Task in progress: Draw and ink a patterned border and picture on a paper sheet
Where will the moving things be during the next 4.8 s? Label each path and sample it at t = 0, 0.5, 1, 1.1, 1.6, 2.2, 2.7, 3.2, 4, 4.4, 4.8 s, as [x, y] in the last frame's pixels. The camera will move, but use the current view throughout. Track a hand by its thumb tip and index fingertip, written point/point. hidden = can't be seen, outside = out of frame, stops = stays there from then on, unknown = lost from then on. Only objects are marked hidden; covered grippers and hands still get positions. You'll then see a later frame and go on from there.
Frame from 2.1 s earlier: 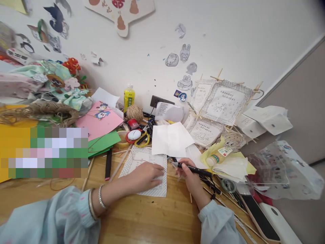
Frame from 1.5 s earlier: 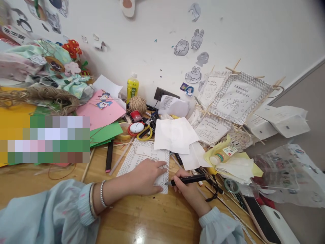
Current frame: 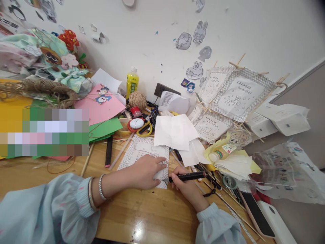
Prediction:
black marker pen: [186, 176] [187, 176] [187, 176] [186, 177] [186, 176] [185, 174] [183, 176] [185, 174] [182, 175] [181, 176] [179, 178]
left hand: [158, 182]/[167, 167] [158, 182]/[167, 167] [158, 180]/[168, 167] [158, 180]/[168, 167] [158, 180]/[167, 168] [155, 178]/[168, 170] [156, 177]/[168, 170] [155, 178]/[167, 171] [156, 176]/[166, 172] stops
right hand: [171, 174]/[173, 183] [172, 175]/[175, 184] [171, 174]/[173, 181] [170, 174]/[173, 181] [171, 175]/[173, 183] [170, 172]/[170, 180] [167, 174]/[170, 183] [170, 173]/[170, 181] [167, 174]/[169, 184] [166, 174]/[169, 183] [164, 176]/[165, 183]

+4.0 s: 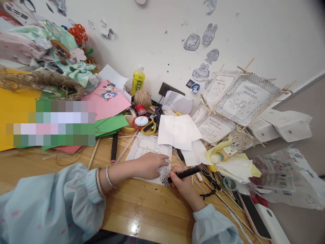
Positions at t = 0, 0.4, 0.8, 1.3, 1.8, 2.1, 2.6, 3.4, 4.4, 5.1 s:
black marker pen: [184, 174] [184, 175] [182, 176] [184, 174] [185, 175] [184, 175] [198, 168] [210, 166] [204, 166] [191, 168]
paper sheet with drawing and crosshatched border: [149, 158] [149, 158] [149, 158] [149, 158] [150, 160] [150, 160] [151, 159] [145, 161] [146, 179] [144, 188]
left hand: [159, 173]/[169, 170] [160, 173]/[169, 171] [161, 173]/[169, 171] [156, 173]/[169, 169] [160, 172]/[172, 168] [160, 172]/[172, 169] [159, 167]/[169, 164] [154, 158]/[150, 146] [156, 182]/[160, 163] [163, 198]/[161, 184]
right hand: [170, 172]/[172, 182] [169, 172]/[171, 181] [167, 174]/[168, 181] [170, 173]/[171, 181] [169, 172]/[172, 180] [169, 172]/[172, 180] [185, 161]/[182, 168] [202, 154]/[196, 157] [196, 155]/[191, 149] [175, 163]/[176, 166]

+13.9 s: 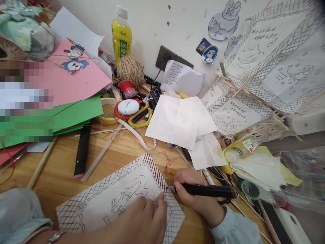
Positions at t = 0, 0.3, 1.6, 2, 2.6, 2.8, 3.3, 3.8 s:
black marker pen: [204, 190] [207, 190] [205, 192] [205, 192] [208, 189] [205, 192] [205, 191] [210, 187]
right hand: [175, 181]/[180, 195] [177, 183]/[181, 195] [175, 190]/[182, 200] [173, 189]/[181, 198] [179, 185]/[186, 198] [177, 191]/[186, 200] [175, 187]/[185, 199] [181, 181]/[186, 194]

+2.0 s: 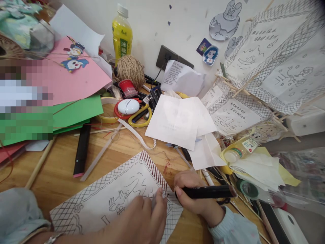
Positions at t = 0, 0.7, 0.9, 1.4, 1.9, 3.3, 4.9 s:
black marker pen: [204, 192] [207, 189] [205, 192] [204, 192] [210, 187] outside hidden
paper sheet with drawing and crosshatched border: [121, 208] [121, 208] [121, 208] [120, 207] [117, 204] [128, 202] [138, 186]
right hand: [173, 188]/[180, 198] [178, 185]/[186, 198] [176, 191]/[186, 200] [175, 187]/[185, 199] [180, 181]/[186, 194] [283, 222]/[262, 198] unknown

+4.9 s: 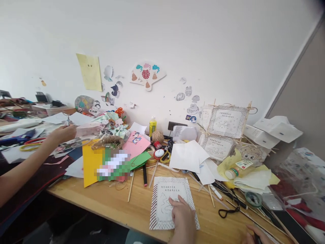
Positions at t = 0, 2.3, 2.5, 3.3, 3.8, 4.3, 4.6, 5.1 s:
black marker pen: hidden outside [277, 230] [187, 186] [178, 192] [185, 184] [186, 184] [185, 177]
paper sheet with drawing and crosshatched border: [173, 202] hidden [175, 194] stops

